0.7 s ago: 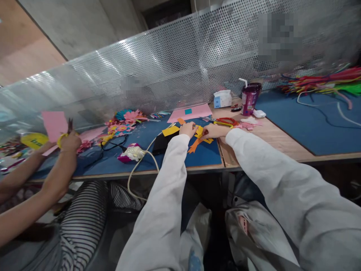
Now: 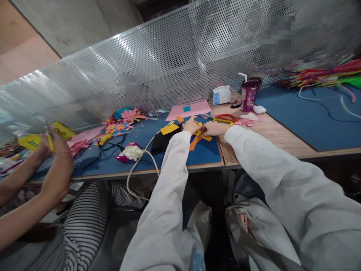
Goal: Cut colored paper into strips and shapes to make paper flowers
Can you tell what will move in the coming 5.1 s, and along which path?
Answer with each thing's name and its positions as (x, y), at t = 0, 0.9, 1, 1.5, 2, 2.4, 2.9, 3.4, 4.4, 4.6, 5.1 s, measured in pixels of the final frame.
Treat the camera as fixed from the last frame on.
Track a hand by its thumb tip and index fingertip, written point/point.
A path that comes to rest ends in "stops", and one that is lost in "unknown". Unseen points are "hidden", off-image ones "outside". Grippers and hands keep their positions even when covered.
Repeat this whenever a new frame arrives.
bunch of yellow paper strips: (201, 131) (194, 124) (197, 122) (199, 121) (195, 122) (193, 121) (194, 125) (192, 126) (185, 123) stops
left hand: (201, 127)/(198, 118) (195, 120)/(190, 114) (198, 120)/(196, 115) (200, 120)/(199, 117) (201, 121)/(201, 119) (197, 119)/(200, 121) (198, 120)/(200, 121) (195, 119)/(195, 119) (185, 116)/(188, 114) (185, 117)/(189, 115) (187, 119)/(190, 116)
right hand: (199, 138)/(203, 136) (203, 126)/(205, 129) (201, 118)/(203, 121) (198, 123)/(203, 122) (199, 126)/(202, 128) (210, 135)/(216, 134) (211, 134)/(212, 133) (202, 124)/(205, 125) (200, 125)/(201, 126) (197, 124)/(199, 125) (201, 131)/(205, 129)

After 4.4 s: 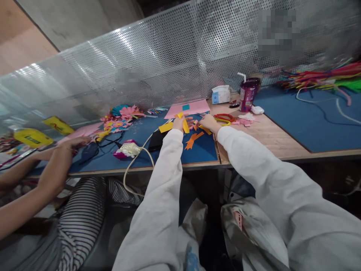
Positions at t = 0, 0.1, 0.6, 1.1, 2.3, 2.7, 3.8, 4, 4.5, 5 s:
bunch of yellow paper strips: (183, 122) (184, 123) (184, 123) (185, 123) (190, 119) (191, 119) (184, 122) stops
left hand: (184, 115)/(187, 113) (184, 116)/(188, 114) (185, 118)/(189, 115) (186, 119)/(190, 115) (191, 113)/(195, 113) (190, 113)/(195, 113) (185, 112)/(189, 115) stops
right hand: (198, 124)/(199, 125) (196, 123)/(198, 124) (200, 129)/(204, 128) (201, 129)/(202, 127) (193, 122)/(194, 124) (190, 125)/(192, 126) (206, 126)/(199, 123) (206, 125)/(200, 123) (205, 126)/(199, 123) (208, 124)/(204, 125)

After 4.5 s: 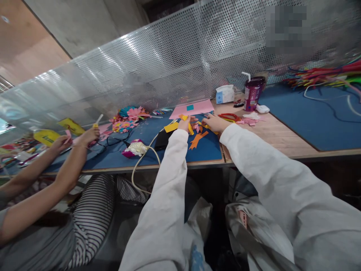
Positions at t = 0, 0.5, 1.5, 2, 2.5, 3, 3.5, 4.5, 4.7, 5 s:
right hand: (209, 126)/(203, 123) (212, 123)/(208, 124) (213, 129)/(212, 122) (204, 124)/(205, 121) (204, 127)/(212, 120) (208, 127)/(212, 124) stops

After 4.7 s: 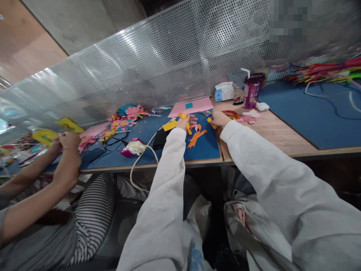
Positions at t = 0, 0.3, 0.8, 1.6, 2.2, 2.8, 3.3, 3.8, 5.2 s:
left hand: (189, 114)/(194, 115) (189, 114)/(194, 115) (190, 114)/(194, 115) (191, 109)/(198, 110) (194, 112)/(201, 113) (195, 111)/(201, 112) (194, 112)/(201, 110) (196, 114)/(194, 105) (190, 111)/(187, 104)
right hand: (210, 123)/(212, 123) (210, 124)/(212, 123) (209, 123)/(212, 123) (193, 121)/(197, 124) (193, 126)/(196, 127) (193, 127)/(194, 123) (193, 126)/(193, 126) (191, 126)/(192, 127) (189, 124)/(193, 120)

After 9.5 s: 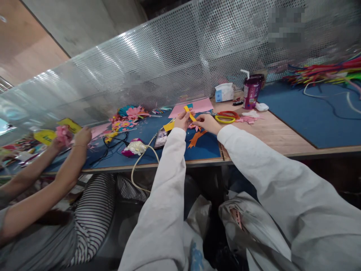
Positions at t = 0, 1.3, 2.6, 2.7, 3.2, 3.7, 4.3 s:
bunch of yellow paper strips: (190, 114) (191, 118) (190, 124) (190, 124) (189, 121) stops
left hand: (190, 111)/(191, 109) (187, 109)/(193, 109) (192, 109)/(191, 122) (193, 110)/(191, 122) (198, 114)/(195, 119) (198, 116)/(196, 115) (197, 119)/(198, 115)
right hand: (192, 124)/(195, 124) (192, 127)/(193, 129) (193, 133)/(194, 135) (193, 133)/(194, 135) (193, 133)/(194, 134) (192, 133)/(194, 134) (194, 118)/(192, 119)

